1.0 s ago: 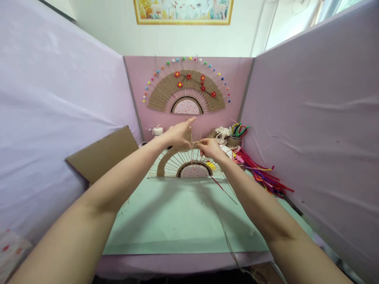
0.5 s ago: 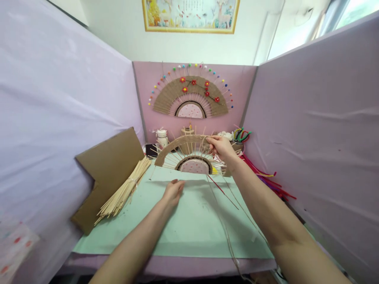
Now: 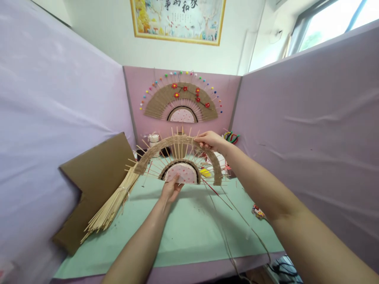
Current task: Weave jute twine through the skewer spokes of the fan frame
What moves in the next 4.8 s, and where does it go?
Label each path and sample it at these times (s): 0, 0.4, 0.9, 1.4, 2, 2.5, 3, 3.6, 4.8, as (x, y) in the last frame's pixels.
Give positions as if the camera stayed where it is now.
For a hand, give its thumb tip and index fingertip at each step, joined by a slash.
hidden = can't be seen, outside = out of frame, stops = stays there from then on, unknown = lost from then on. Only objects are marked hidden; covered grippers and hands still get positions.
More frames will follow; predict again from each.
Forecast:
skewer fan frame with woven jute band: (180, 157) (178, 157) (178, 158) (179, 158) (179, 158) (180, 158) (176, 158) (174, 157) (172, 158)
loose jute twine strand: (218, 216) (217, 218) (215, 224) (216, 225) (215, 227) (218, 227) (218, 223) (217, 226) (214, 220)
left hand: (180, 174)/(176, 171) (177, 173)/(173, 172) (176, 174)/(173, 172) (178, 175)/(174, 172) (176, 175)/(174, 172) (177, 175)/(174, 172) (173, 175)/(171, 172) stops
right hand: (194, 139)/(196, 140) (205, 138)/(209, 130) (198, 144)/(202, 129) (196, 142)/(202, 131) (202, 146)/(210, 134) (199, 145)/(206, 135) (205, 152)/(212, 143) (211, 149)/(219, 137) (193, 142)/(195, 138)

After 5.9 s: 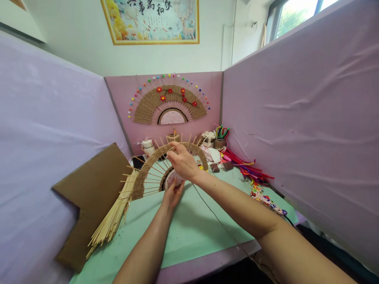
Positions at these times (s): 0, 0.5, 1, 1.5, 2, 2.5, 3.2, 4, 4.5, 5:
skewer fan frame with woven jute band: (168, 167) (172, 168) (172, 169) (175, 174) (172, 180) (177, 178) (178, 178) (176, 178) stops
loose jute twine strand: (217, 219) (221, 208) (219, 210) (209, 210) (206, 206) (163, 169) (159, 173) (163, 175) (189, 218) (192, 213)
left hand: (177, 178)/(175, 174) (177, 184)/(175, 181) (182, 186)/(182, 188) (166, 162)/(163, 147) (164, 166)/(170, 159) (166, 166)/(171, 159) (172, 163)/(170, 162) (169, 162)/(169, 160) (168, 162)/(168, 160) (170, 158)/(165, 161)
right hand: (168, 156)/(167, 158) (172, 139)/(171, 144) (168, 139)/(167, 144) (166, 153)/(166, 159) (161, 156)/(160, 162) (155, 176)/(151, 178) (154, 181)/(152, 183) (160, 185)/(158, 189) (159, 175)/(164, 170) (162, 166)/(160, 160)

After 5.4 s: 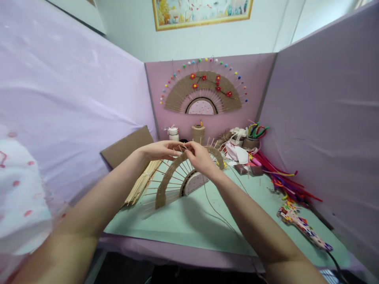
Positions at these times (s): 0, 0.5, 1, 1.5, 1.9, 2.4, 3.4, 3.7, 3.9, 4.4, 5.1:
loose jute twine strand: (213, 208) (229, 208) (229, 213) (229, 208) (233, 213) (179, 164) (173, 157) (217, 211) (219, 213) (230, 230) (169, 167)
left hand: (182, 154)/(188, 147) (182, 157)/(187, 151) (182, 156)/(189, 144) (183, 158)/(184, 156) (181, 156)/(186, 147) (182, 156)/(182, 154) (177, 155)/(176, 155) (181, 148)/(182, 151) unknown
right hand: (187, 150)/(182, 146) (182, 143)/(183, 146) (185, 159)/(183, 158) (183, 141)/(183, 145) (190, 159)/(188, 160) (179, 171)/(175, 164) (170, 167)/(168, 156) (176, 157)/(172, 153) (176, 154)/(172, 154) (177, 164)/(178, 166) (171, 178)/(167, 172)

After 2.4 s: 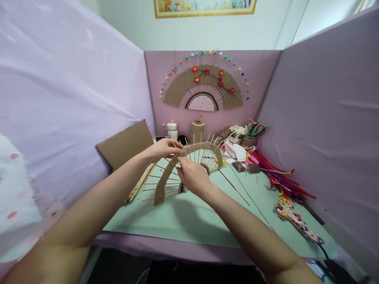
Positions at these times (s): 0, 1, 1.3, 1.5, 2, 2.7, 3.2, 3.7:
skewer fan frame with woven jute band: (189, 165) (193, 164) (187, 169) (186, 169) (185, 169) (189, 163) (190, 165) (197, 168)
loose jute twine strand: (179, 160) (174, 153) (218, 208) (220, 210) (231, 226) (168, 163) (177, 193) (210, 215)
left hand: (184, 152)/(183, 150) (178, 151)/(177, 151) (182, 144)/(183, 147) unknown
right hand: (180, 167)/(176, 161) (171, 163)/(169, 151) (177, 153)/(173, 149) (177, 150)/(174, 150) (178, 160)/(179, 162) (171, 174)/(167, 168) (171, 211)/(171, 182) (212, 179)/(208, 174)

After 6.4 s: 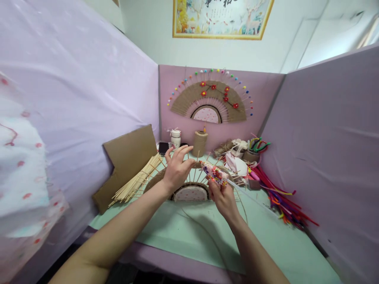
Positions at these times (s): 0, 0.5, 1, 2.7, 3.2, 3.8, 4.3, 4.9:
loose jute twine strand: (204, 229) (204, 229) (204, 229) (204, 229) (204, 229) (204, 229) (200, 228) (189, 236)
colorful patterned glue gun: (216, 175) (211, 174) (211, 174) (295, 225) (289, 240) stops
left hand: (194, 161)/(195, 163) (195, 161)/(194, 164) (194, 162)/(195, 164) (191, 158)/(191, 159) (188, 159)/(193, 154) (170, 163)/(171, 153) (170, 178)/(169, 179) (157, 164)/(154, 164)
right hand: (210, 180)/(206, 181) (207, 179)/(205, 186) (206, 178)/(208, 190) (294, 231)/(295, 227) (269, 212)/(272, 197) (204, 158)/(196, 151) (204, 159)/(197, 152) (203, 161)/(198, 155)

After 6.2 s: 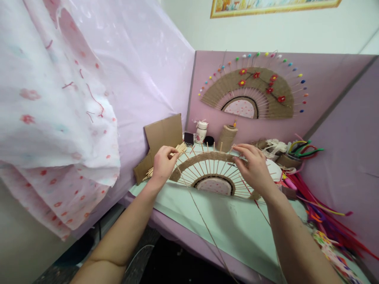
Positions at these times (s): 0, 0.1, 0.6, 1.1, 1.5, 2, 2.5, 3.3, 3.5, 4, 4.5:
skewer fan frame with woven jute band: (214, 171) (213, 171) (213, 171) (213, 171) (214, 171) (216, 169) (217, 169) (224, 168) stops
loose jute twine strand: (203, 219) (202, 219) (200, 220) (197, 218) (194, 220) (194, 219) (191, 219) (201, 226) stops
left hand: (178, 153)/(178, 154) (178, 154)/(179, 155) (178, 157)/(178, 161) (175, 157)/(178, 158) (175, 166)/(176, 165) (180, 173)/(178, 170) (174, 175)/(174, 171) (214, 162)/(221, 151) (212, 160)/(221, 150) (208, 164)/(216, 155) (218, 185)/(227, 178)
right hand: (236, 157)/(232, 149) (236, 157)/(231, 149) (234, 156)/(229, 148) (233, 155)/(228, 149) (233, 155)/(229, 149) (234, 154)/(228, 148) (233, 154)/(227, 147) (240, 154)/(232, 141) (255, 151)/(254, 136) (247, 158)/(250, 141) (244, 164)/(242, 159)

